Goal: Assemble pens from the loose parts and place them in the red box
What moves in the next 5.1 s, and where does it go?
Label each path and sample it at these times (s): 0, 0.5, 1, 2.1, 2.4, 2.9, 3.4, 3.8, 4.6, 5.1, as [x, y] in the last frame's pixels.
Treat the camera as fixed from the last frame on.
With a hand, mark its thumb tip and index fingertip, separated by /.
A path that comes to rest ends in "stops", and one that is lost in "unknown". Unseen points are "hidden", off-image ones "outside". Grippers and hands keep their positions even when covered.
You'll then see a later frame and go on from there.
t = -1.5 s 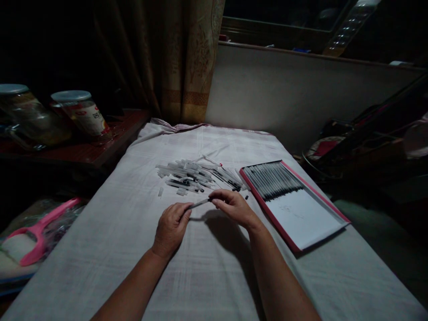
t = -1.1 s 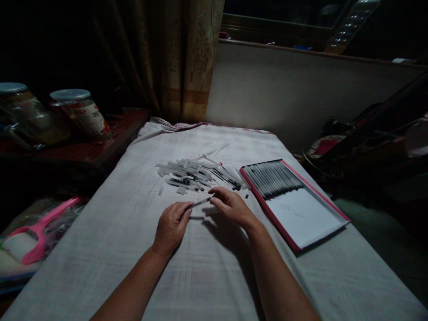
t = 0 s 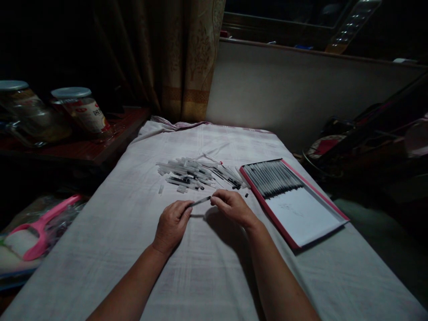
clear pen barrel: [198, 202] [198, 205] [201, 206] [180, 191] [183, 195] [196, 206] [203, 209] [204, 213] [204, 208] [220, 189]
clear pen cap: hidden hidden hidden hidden [201, 181] [215, 196] [214, 205] [211, 210] [214, 204] [235, 177]
left hand: [191, 209]/[195, 204] [192, 209]/[195, 205] [192, 211]/[197, 206] [181, 197]/[182, 196] [183, 201]/[185, 200] [194, 212]/[198, 206] [197, 215]/[201, 210] [198, 218]/[202, 214] [197, 214]/[200, 210] [197, 214]/[200, 211]
right hand: [212, 201]/[209, 203] [212, 202]/[210, 206] [214, 206]/[216, 215] [209, 189]/[207, 189] [198, 184]/[198, 183] [213, 194]/[215, 192] [212, 206]/[213, 203] [211, 213]/[209, 210] [212, 205]/[212, 202] [220, 188]/[218, 187]

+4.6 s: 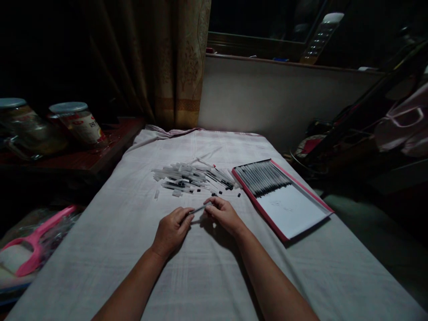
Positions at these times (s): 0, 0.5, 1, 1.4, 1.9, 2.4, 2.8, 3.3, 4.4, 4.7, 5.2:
clear pen barrel: [199, 209] [212, 190] [277, 167] [272, 169] [273, 169] hidden hidden hidden hidden hidden hidden
clear pen cap: [208, 204] [226, 178] [272, 160] hidden hidden hidden hidden hidden hidden hidden hidden
clear pen barrel: hidden hidden hidden hidden hidden hidden [204, 177] [203, 195] [198, 208] [189, 202] [189, 202]
black ink refill: hidden hidden hidden hidden hidden hidden hidden hidden [214, 181] [225, 181] [211, 188]
left hand: [192, 215]/[195, 211] [192, 215]/[195, 212] [188, 210]/[188, 221] [188, 210]/[189, 220] [188, 210]/[189, 220] [188, 209]/[188, 220] [188, 209]/[189, 219] [188, 210]/[188, 203] [202, 221]/[200, 217] [184, 210]/[189, 201] [182, 208]/[187, 202]
right hand: [206, 205]/[206, 203] [212, 188]/[210, 188] [274, 167]/[274, 166] [267, 170]/[266, 171] [268, 170]/[268, 172] [226, 174]/[224, 175] [205, 181]/[206, 181] [215, 196]/[215, 199] [219, 184]/[217, 185] [236, 174]/[236, 179] [228, 171]/[227, 177]

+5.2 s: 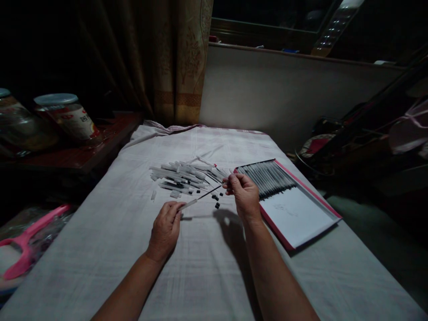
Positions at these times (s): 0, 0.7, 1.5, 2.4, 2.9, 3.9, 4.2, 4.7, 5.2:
clear pen barrel: [187, 205] [186, 207] [188, 209] [189, 209] [190, 210] [191, 209] [192, 210] [193, 210] [197, 213]
black ink refill: [211, 192] [198, 198] hidden hidden hidden hidden hidden hidden hidden
black pen end plug: hidden hidden [215, 199] [199, 206] [198, 207] [200, 208] [199, 208] [199, 208] [203, 212]
left hand: [179, 212]/[185, 204] [180, 212]/[186, 204] [185, 214]/[189, 207] [185, 215]/[190, 207] [185, 215]/[191, 207] [186, 215]/[191, 208] [186, 215]/[191, 208] [187, 216]/[192, 209] [189, 219]/[195, 212]
right hand: [230, 174]/[229, 179] [210, 184]/[209, 189] [217, 204]/[213, 203] [198, 208]/[200, 205] [198, 206]/[198, 211] [200, 208]/[199, 210] [201, 209]/[198, 210] [200, 206]/[205, 219] [206, 213]/[203, 215]

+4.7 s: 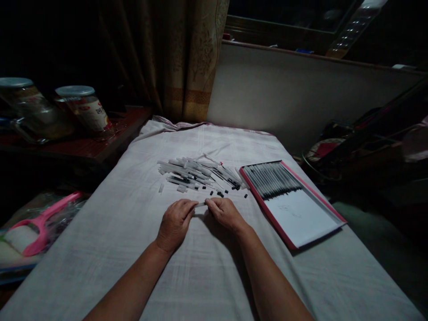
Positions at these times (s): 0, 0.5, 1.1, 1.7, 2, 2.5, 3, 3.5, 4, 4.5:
clear pen barrel: [199, 204] [203, 207] [208, 214] [207, 213] [212, 201] [209, 202] [206, 207] [206, 213] [203, 213] [201, 213]
black pen end plug: [205, 202] [209, 207] [217, 205] [225, 203] [229, 202] [229, 203] [225, 206] hidden hidden hidden
clear pen cap: hidden hidden hidden [183, 192] [182, 190] [186, 198] [188, 207] [187, 212] stops
left hand: [194, 210]/[199, 203] [195, 212]/[202, 206] [202, 219]/[208, 214] [202, 216]/[207, 210] [179, 193]/[183, 188] [181, 203]/[184, 197] [188, 211]/[190, 206] [191, 216]/[190, 214] [186, 213]/[192, 213] [187, 213]/[191, 214]
right hand: [207, 201]/[211, 214] [212, 208]/[209, 210] [213, 209]/[213, 217] [215, 211]/[212, 214] [230, 202]/[228, 201] [231, 203]/[228, 201] [226, 205]/[222, 204] [221, 217]/[218, 215] [218, 215]/[212, 217] [216, 215]/[212, 219]

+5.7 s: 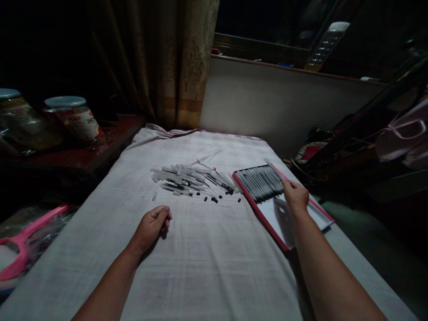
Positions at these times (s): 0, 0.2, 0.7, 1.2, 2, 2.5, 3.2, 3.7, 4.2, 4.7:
clear pen barrel: [154, 195] [154, 195] [154, 195] [154, 195] [154, 195] [153, 198] [154, 201] [166, 208] stops
black ink refill: hidden hidden hidden hidden hidden hidden [176, 194] [177, 195] [193, 206] [195, 202]
left hand: [171, 207]/[169, 219] [167, 204]/[168, 213] [168, 204]/[168, 212] [167, 204]/[168, 211] [166, 204]/[167, 213] [152, 202]/[152, 196] [159, 203]/[158, 197] [165, 216]/[168, 208] [158, 214]/[164, 206] [159, 213]/[164, 207]
right hand: [282, 181]/[281, 181] [282, 180]/[282, 181] [280, 186]/[279, 185] [278, 181]/[278, 180] [195, 198]/[191, 194] [193, 197]/[193, 195] [196, 196]/[195, 194] [191, 201]/[190, 198] [209, 202]/[206, 202] [217, 199]/[215, 200]

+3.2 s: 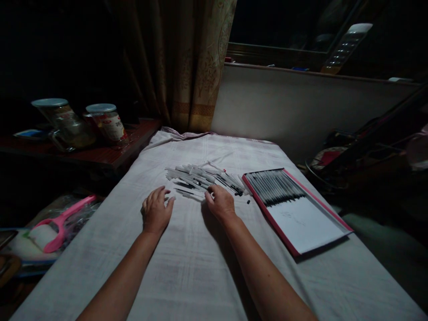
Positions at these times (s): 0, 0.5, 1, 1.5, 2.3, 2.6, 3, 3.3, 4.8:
clear pen barrel: [168, 196] [179, 203] [178, 203] [179, 203] [171, 196] [170, 197] [191, 209] [192, 210] [195, 214]
black ink refill: [188, 192] [189, 192] [203, 203] [206, 199] hidden hidden hidden hidden hidden
clear pen cap: hidden hidden hidden hidden hidden [178, 195] [214, 209] [212, 208] [204, 214]
left hand: [173, 198]/[172, 193] [177, 210]/[180, 203] [172, 208]/[177, 202] [172, 207]/[177, 202] [167, 203]/[170, 197] [166, 204]/[171, 197] [184, 214]/[190, 206] [186, 216]/[192, 208] [187, 218]/[193, 212]
right hand: [206, 194]/[206, 193] [201, 199]/[200, 196] [219, 200]/[216, 200] [227, 197]/[225, 198] [179, 201]/[174, 195] [179, 203]/[177, 201] [211, 208]/[212, 207] [212, 208]/[215, 209] [210, 217]/[205, 214]

